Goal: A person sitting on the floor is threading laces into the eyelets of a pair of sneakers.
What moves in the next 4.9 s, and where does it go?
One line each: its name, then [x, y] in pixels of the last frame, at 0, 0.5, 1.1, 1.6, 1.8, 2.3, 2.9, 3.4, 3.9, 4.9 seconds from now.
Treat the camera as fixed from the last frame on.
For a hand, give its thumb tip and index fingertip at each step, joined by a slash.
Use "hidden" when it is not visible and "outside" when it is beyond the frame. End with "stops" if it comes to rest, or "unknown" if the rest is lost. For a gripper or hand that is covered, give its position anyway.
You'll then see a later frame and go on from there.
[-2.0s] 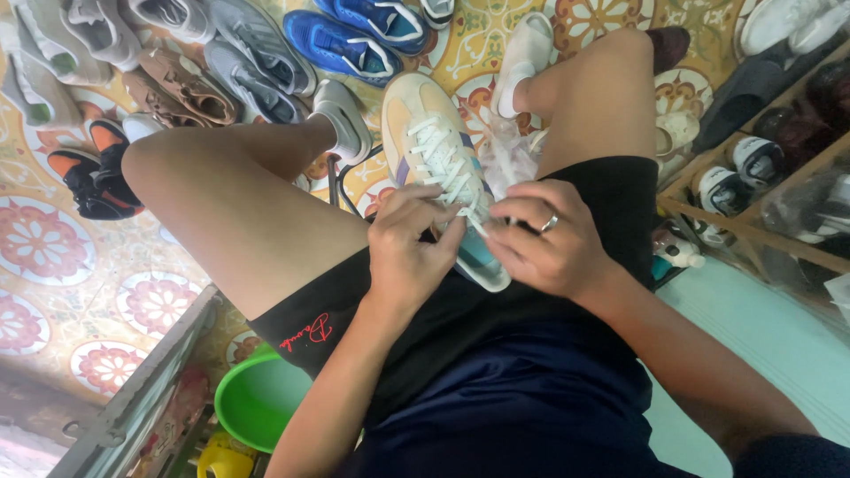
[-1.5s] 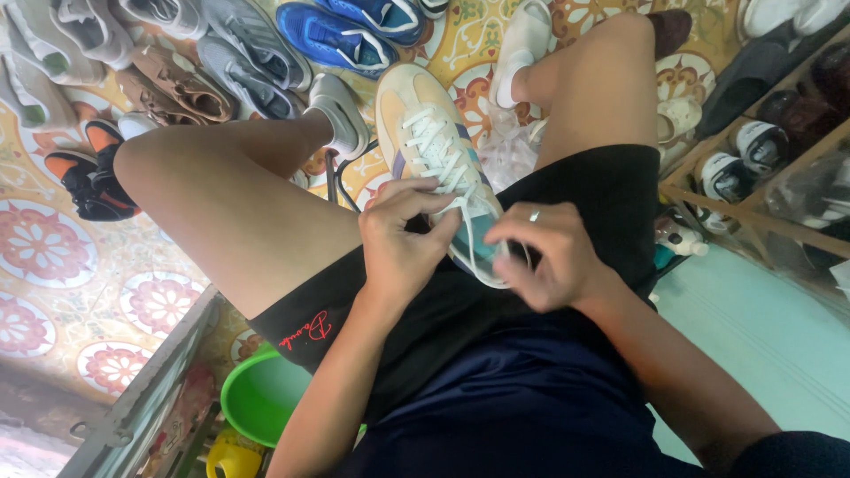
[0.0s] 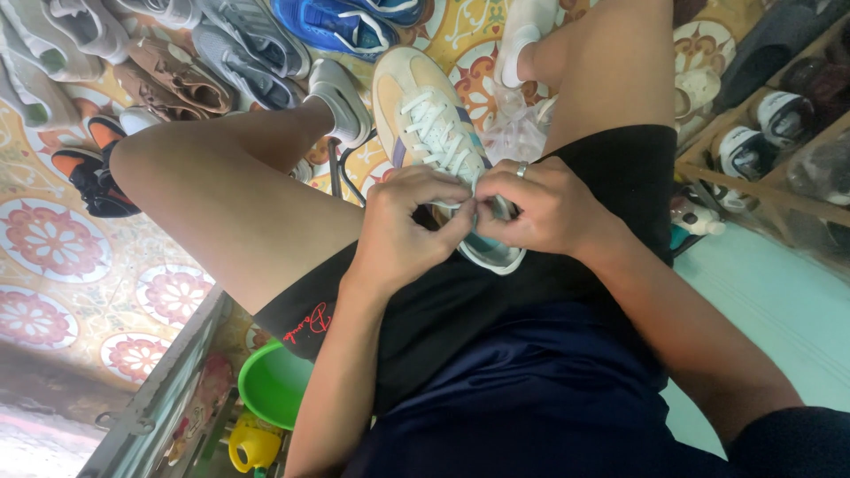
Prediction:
left hand: [468, 201]/[475, 194] [471, 200]/[470, 203] [464, 207]/[467, 202] [457, 206]/[455, 213] [458, 207]/[454, 215] [454, 214]/[455, 219] [457, 212]/[459, 216] [461, 212]/[461, 220] [457, 211]/[466, 215] [450, 215]/[461, 214]
right hand: [481, 188]/[477, 195] [484, 195]/[487, 206] [487, 198]/[482, 204] [470, 202]/[476, 208] [468, 200]/[477, 209] [472, 203]/[475, 212] [475, 196]/[478, 202] [483, 195]/[484, 206] [482, 196]/[481, 205] [474, 201]/[478, 212]

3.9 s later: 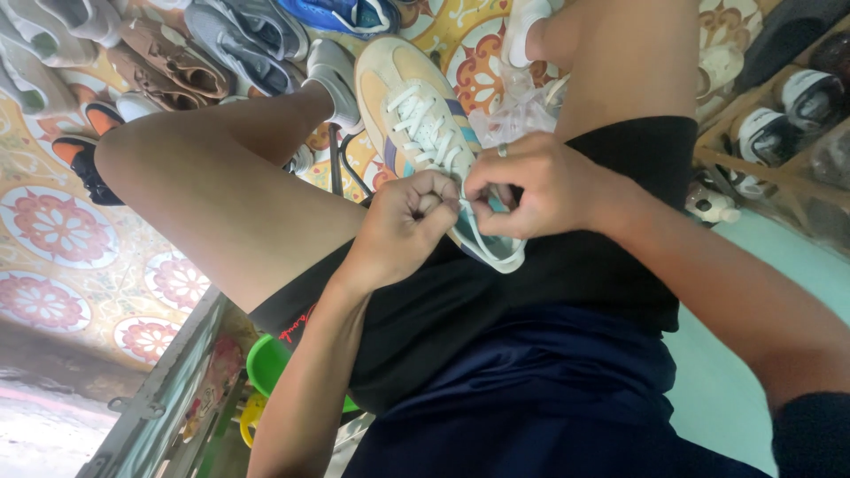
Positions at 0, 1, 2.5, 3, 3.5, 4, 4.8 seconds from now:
cream sneaker with purple and teal stripes: [433, 151] [431, 157] [402, 183] [404, 192] [399, 190] [400, 188] [404, 181]
white shoelace: [428, 133] [424, 137] [389, 155] [391, 163] [385, 160] [388, 160] [363, 203]
left hand: [454, 207]/[464, 211] [447, 211]/[458, 210] [410, 203]/[425, 207] [412, 214]/[413, 215] [408, 212]/[417, 214] [410, 211]/[417, 214] [403, 205]/[411, 208]
right hand: [478, 191]/[477, 201] [470, 197]/[474, 207] [424, 202]/[441, 205] [437, 216]/[448, 226] [422, 217]/[425, 211] [435, 243]/[440, 240] [622, 464]/[565, 378]

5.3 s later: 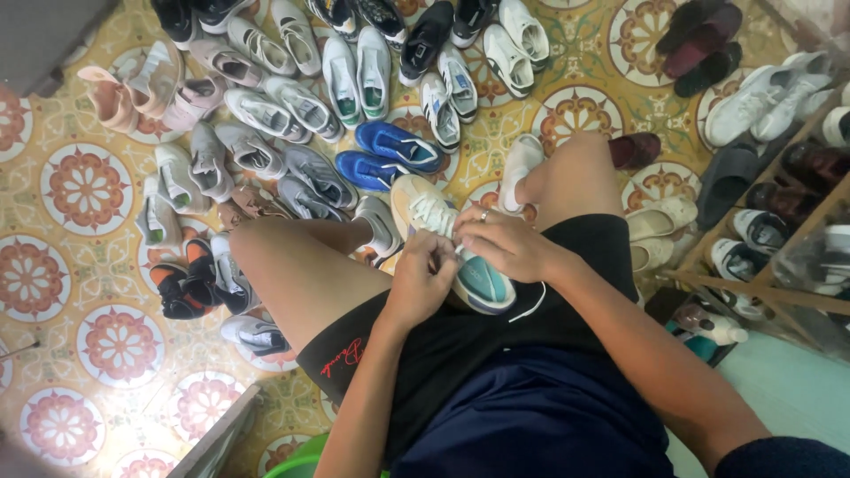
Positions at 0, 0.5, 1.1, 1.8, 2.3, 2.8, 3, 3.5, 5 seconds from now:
cream sneaker with purple and teal stripes: [449, 242] [451, 241] [462, 231] [469, 234] [473, 227] [462, 230] [465, 234] [462, 234] [453, 238]
white shoelace: [437, 219] [441, 217] [457, 211] [468, 215] [475, 216] [470, 216] [462, 215] stops
left hand: [452, 262]/[451, 262] [437, 246]/[438, 238] [279, 240]/[256, 244] [462, 259]/[450, 212] [463, 257]/[454, 209] [453, 256]/[446, 213] [460, 258]/[453, 220] [459, 260]/[454, 226] [441, 246]/[437, 216]
right hand: [467, 234]/[457, 243] [486, 224]/[514, 245] [470, 291]/[473, 264] [478, 248]/[479, 214] [552, 205]/[559, 179] [627, 156]/[626, 133] [484, 226]/[476, 214] [477, 223]/[482, 229] [519, 205]/[520, 199]

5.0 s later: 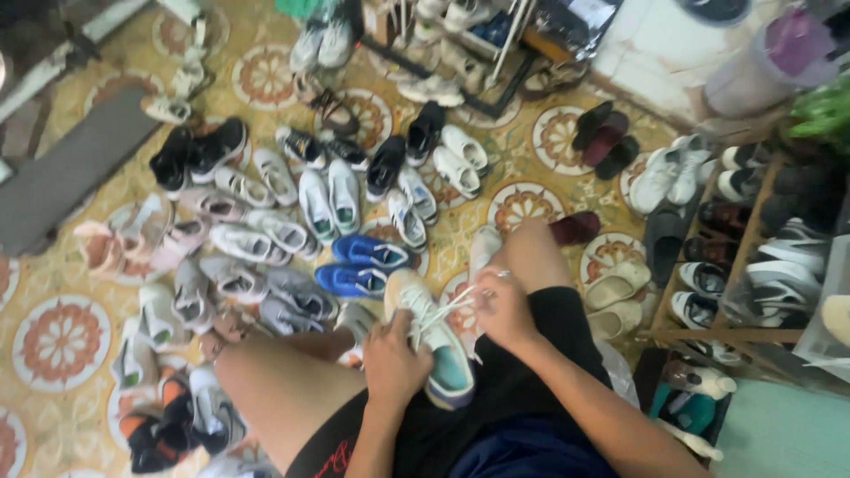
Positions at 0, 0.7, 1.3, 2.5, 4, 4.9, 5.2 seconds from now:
cream sneaker with purple and teal stripes: [428, 337] [427, 323] [428, 320] [435, 325] [415, 335] [419, 307] [417, 304]
white shoelace: [429, 316] [426, 307] [427, 308] [429, 305] [408, 311] [414, 297] [415, 298]
left hand: [419, 346]/[411, 320] [422, 331]/[409, 310] [422, 326]/[410, 308] [428, 331]/[408, 306] [414, 324]/[411, 324] [423, 319]/[415, 313] [422, 315]/[418, 307]
right hand: [478, 298]/[478, 293] [446, 318]/[433, 294] [446, 320]/[441, 316] [437, 330]/[441, 328] [449, 343]/[444, 331] [461, 333]/[458, 324] [456, 335]/[455, 322]

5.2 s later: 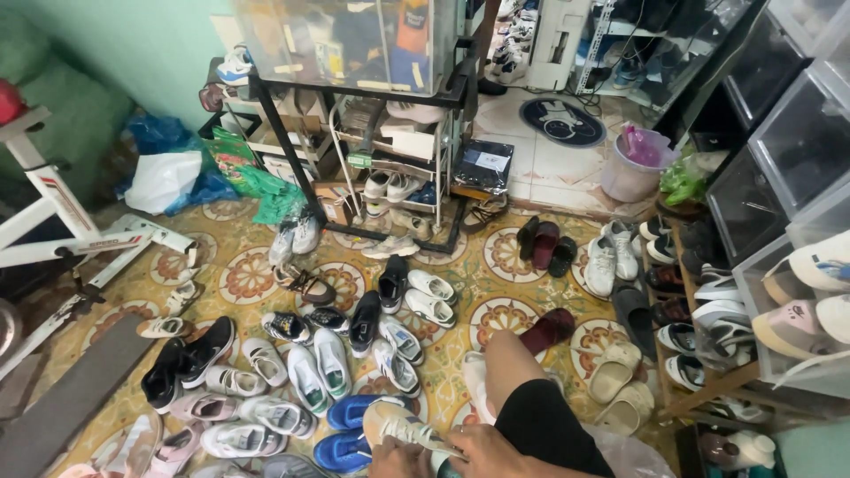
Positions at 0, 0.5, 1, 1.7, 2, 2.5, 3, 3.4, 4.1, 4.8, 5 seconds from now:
cream sneaker with purple and teal stripes: [414, 441] [423, 437] [419, 441] [421, 440] [419, 444] [415, 449] [435, 438] [431, 443] [427, 457] [432, 445] [433, 446]
white shoelace: [412, 434] [410, 417] [403, 425] [408, 422] [406, 425] [402, 429] [409, 440] [410, 426] [420, 432] [424, 422] [425, 424]
left hand: [425, 454]/[419, 446] [368, 452]/[364, 462] [405, 449]/[392, 446] [415, 441]/[412, 452] [411, 465]/[414, 445] [422, 450]/[418, 450] outside outside [432, 448]/[430, 454] stops
right hand: [456, 461]/[452, 447] [460, 434]/[458, 430] [453, 447]/[450, 437] [455, 446]/[454, 434] [455, 447]/[451, 436] [452, 451]/[445, 436] [465, 434]/[465, 427] [462, 445]/[454, 428] [464, 459]/[459, 451] [450, 444]/[448, 433] [451, 436]/[448, 429]

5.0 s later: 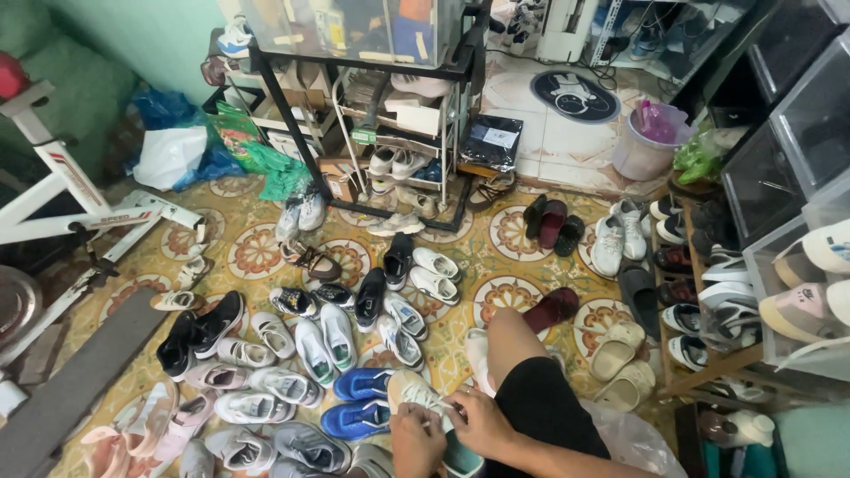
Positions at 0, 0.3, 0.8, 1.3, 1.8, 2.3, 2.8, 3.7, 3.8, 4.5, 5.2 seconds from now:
cream sneaker with purple and teal stripes: [433, 422] [431, 421] [429, 420] [423, 419] [432, 423] [426, 417] [426, 423] [424, 424] [425, 420] [407, 432] [415, 427]
white shoelace: [425, 401] [424, 399] [416, 403] [416, 399] [422, 400] [426, 400] [416, 400] [417, 406] [417, 399] [393, 411] [412, 407]
left hand: [435, 421]/[433, 426] [428, 419]/[428, 422] [389, 435]/[371, 420] [422, 440]/[417, 439] [427, 446]/[423, 444] [422, 442]/[420, 443] [423, 445]/[422, 452] [421, 448]/[417, 447] [423, 449]/[420, 447] [395, 451]/[392, 450] [412, 450]/[401, 445]
right hand: [450, 413]/[448, 407] [449, 408]/[449, 406] [448, 407]/[447, 404] [444, 420]/[443, 414] [424, 412]/[433, 423] [457, 386]/[461, 370] [419, 418]/[426, 428] [436, 418]/[435, 409] [417, 425]/[420, 428] [490, 377]/[489, 378] [434, 424]/[435, 413]

